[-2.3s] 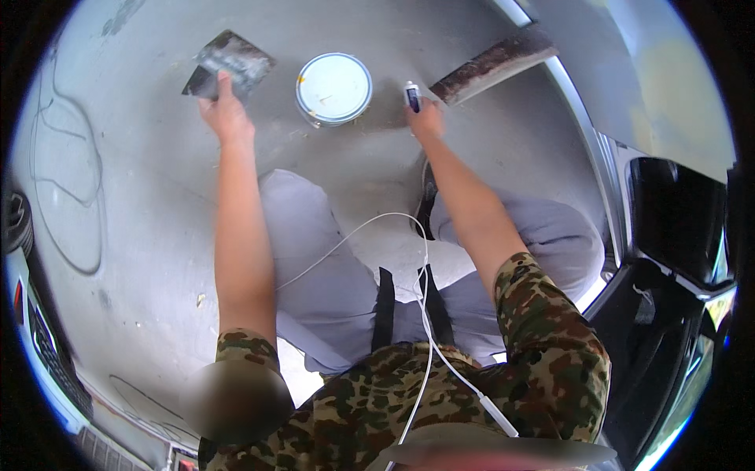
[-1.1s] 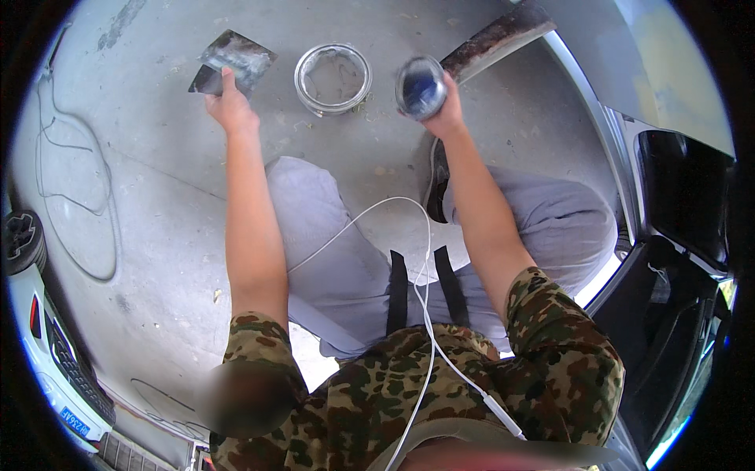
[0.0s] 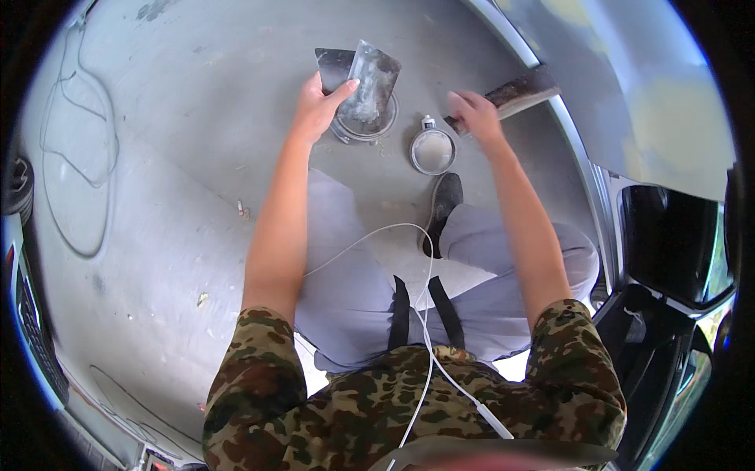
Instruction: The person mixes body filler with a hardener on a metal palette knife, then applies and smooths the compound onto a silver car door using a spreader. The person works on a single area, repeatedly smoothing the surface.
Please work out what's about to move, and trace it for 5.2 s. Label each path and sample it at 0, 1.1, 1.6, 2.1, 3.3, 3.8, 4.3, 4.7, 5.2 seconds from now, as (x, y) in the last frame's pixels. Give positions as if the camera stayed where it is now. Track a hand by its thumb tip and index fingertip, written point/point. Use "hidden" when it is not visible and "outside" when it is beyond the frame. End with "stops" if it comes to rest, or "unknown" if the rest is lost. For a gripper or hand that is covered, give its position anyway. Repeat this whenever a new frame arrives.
mottled gray metal scraper: (370, 82) (340, 118) (370, 227) (391, 169) (370, 193) (358, 211) (348, 185) (347, 197) (363, 134)
dark smooth metal scraper: (335, 71) (205, 163) (232, 160) (323, 128) (250, 158) (306, 165) (256, 145) (251, 146) (302, 128)
left hand: (356, 82)/(349, 77) (203, 158)/(212, 161) (220, 161)/(217, 150) (340, 160)/(335, 141) (255, 149)/(260, 163) (311, 197)/(298, 195) (278, 176)/(264, 185) (242, 166)/(243, 174) (318, 145)/(325, 136)
right hand: (459, 104)/(455, 107) (342, 118)/(347, 126) (353, 216)/(357, 212) (386, 152)/(390, 158) (365, 181)/(379, 174) (348, 199)/(368, 194) (348, 158)/(366, 172) (342, 179)/(354, 175) (363, 113)/(373, 117)

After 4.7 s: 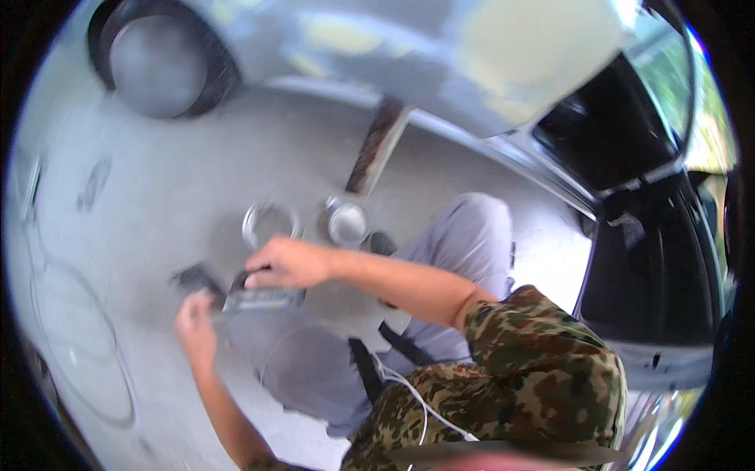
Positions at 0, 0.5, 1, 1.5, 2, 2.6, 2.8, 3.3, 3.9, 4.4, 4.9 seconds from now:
mottled gray metal scraper: (264, 293) (257, 245) (247, 260) (234, 255) (254, 248) (190, 270) (205, 268) (221, 229) hidden hidden hidden
dark smooth metal scraper: (201, 285) (227, 257) (269, 242) (276, 205) (268, 224) (466, 151) (469, 159) (263, 213) (265, 217) stops
left hand: (200, 301)/(206, 306) (242, 265)/(248, 254) (237, 272)/(249, 280) (235, 260)/(242, 261) (264, 249)/(265, 255) (189, 269)/(197, 270) (203, 268)/(206, 269) (256, 243)/(221, 228) (282, 244)/(243, 218) stops
right hand: (252, 284)/(264, 276) (248, 232)/(259, 229) (272, 184)/(278, 196) (276, 181)/(280, 192) (267, 210)/(271, 207) (453, 146)/(463, 139) (468, 149)/(481, 151) (278, 213)/(276, 212) (271, 225)/(270, 225) (273, 232)/(267, 230) (276, 230)/(269, 225)

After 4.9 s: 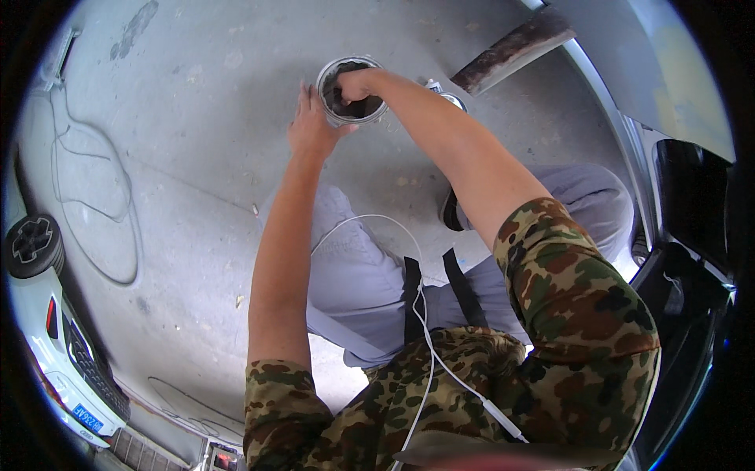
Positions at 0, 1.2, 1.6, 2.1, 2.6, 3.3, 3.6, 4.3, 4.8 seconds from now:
round white can lid: (452, 105) (452, 105) (452, 105) (452, 105) (452, 105) (442, 118) (443, 117) (354, 82) (353, 91)
mottled gray metal scraper: hidden (291, 100) (287, 91) (258, 54) (274, 88) (294, 132) (297, 142) stops
dark smooth metal scraper: (339, 91) (368, 60) (411, 18) outside (283, 54) (260, 94) stops
left hand: (350, 128)/(310, 84) (290, 88)/(288, 101) (275, 80)/(285, 93) (269, 70)/(265, 56) (311, 96)/(320, 99) (269, 120)/(275, 152) (269, 128)/(281, 145) (276, 122)/(278, 151) (274, 124)/(276, 153)
right hand: (346, 106)/(339, 96) (383, 50)/(379, 45) (481, 51)/(449, 27) (543, 35)/outside (339, 70)/(329, 83) (454, 90)/(453, 91) (459, 102)/(459, 94) (385, 108)/(378, 100) (352, 118)/(344, 82)

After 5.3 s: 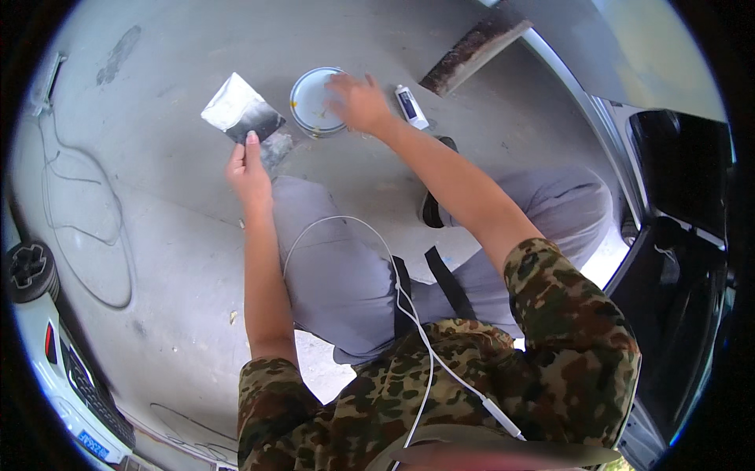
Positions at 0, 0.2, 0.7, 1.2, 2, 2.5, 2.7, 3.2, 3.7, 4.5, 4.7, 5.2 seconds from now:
white and blue hardener tube: (410, 107) (408, 112) (404, 91) (289, 135) (282, 134) (287, 131) (292, 129) (337, 111) (334, 93) (250, 54) stops
dark smooth metal scraper: (243, 111) (242, 112) (247, 109) (252, 105) (258, 103) (261, 102) (261, 100) (243, 112) (231, 116) stops
left hand: (250, 135)/(262, 150) (251, 135)/(261, 154) (257, 135)/(256, 167) (263, 128)/(263, 159) (269, 129)/(269, 152) (269, 127)/(270, 151) (270, 128)/(267, 150) (251, 133)/(262, 146) (239, 136)/(252, 145) (238, 138)/(252, 153) (240, 136)/(254, 151) (247, 142)/(257, 166)
right hand: (334, 104)/(337, 82) (393, 85)/(401, 82) (394, 94)/(408, 89) (297, 110)/(306, 110) (276, 112)/(302, 117) (278, 113)/(306, 115) (280, 112)/(308, 115) (326, 93)/(331, 101) (344, 110)/(360, 82) (290, 93)/(304, 77) (294, 72)/(306, 58) (242, 57)/(257, 38)

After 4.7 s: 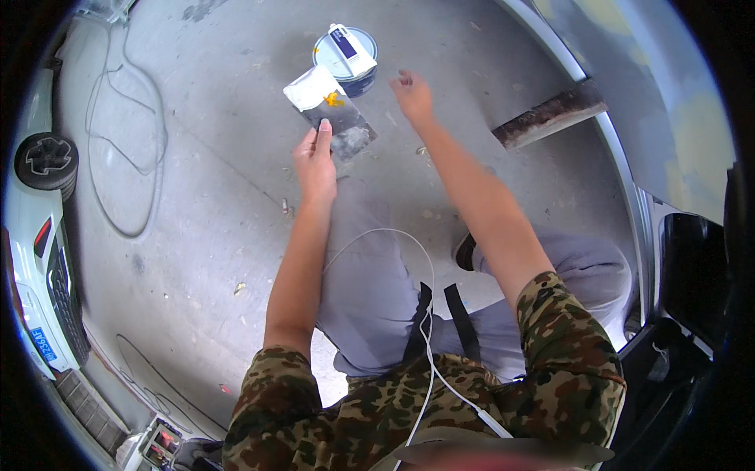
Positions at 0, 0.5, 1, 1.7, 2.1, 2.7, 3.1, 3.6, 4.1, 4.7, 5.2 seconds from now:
white and blue hardener tube: (349, 48) (348, 45) (388, 85) (368, 109) (366, 105) (366, 105) (396, 91) (355, 47) (353, 57) stops
mottled gray metal scraper: (352, 139) (354, 144) (350, 139) (350, 135) (351, 134) (345, 132) (345, 134) (350, 132) (459, 139) (643, 203) (666, 241)
dark smooth metal scraper: (322, 100) (326, 104) (321, 102) (321, 98) (323, 98) (329, 96) (312, 100) (311, 101) (442, 95) (647, 139) (672, 199)
left hand: (324, 122)/(333, 141) (332, 130)/(332, 155) (326, 123)/(330, 147) (330, 120)/(330, 149) (331, 120)/(329, 150) (334, 122)/(329, 147) (324, 122)/(327, 147) (315, 124)/(329, 120) (423, 118)/(433, 116) (629, 168)/(629, 175) (656, 232)/(649, 231)
right hand: (385, 82)/(399, 73) (341, 49)/(359, 36) (378, 64)/(375, 73) (365, 111)/(375, 98) (361, 107)/(371, 94) (364, 106)/(371, 94) (378, 83)/(383, 73) (367, 53)/(373, 58) (458, 110)/(447, 101) (645, 217)/(641, 216) (666, 251)/(663, 246)

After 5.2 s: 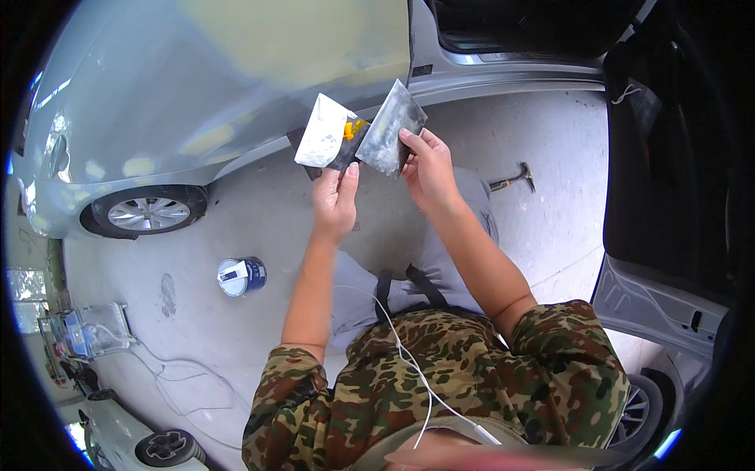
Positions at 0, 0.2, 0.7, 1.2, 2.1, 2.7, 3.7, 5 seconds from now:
mottled gray metal scraper: (392, 130) (381, 131) (377, 131) (397, 129) (371, 127) (336, 157) (372, 97) (370, 128)
dark smooth metal scraper: (330, 134) (339, 126) (356, 144) (363, 157) (353, 181) (328, 163) (338, 174) (300, 161)
left hand: (352, 168)/(357, 169) (362, 170)/(363, 166) (357, 179)/(357, 156) (345, 176)/(354, 143) (328, 200)/(338, 186) (304, 190)/(317, 167) (297, 197)/(316, 173) (264, 193)/(278, 170)
right hand: (402, 132)/(400, 132) (393, 132)/(391, 135) (386, 132)/(380, 136) (417, 132)/(404, 129) (387, 146)/(379, 142) (369, 161)/(351, 149) (394, 111)/(384, 107) (386, 132)/(375, 128)

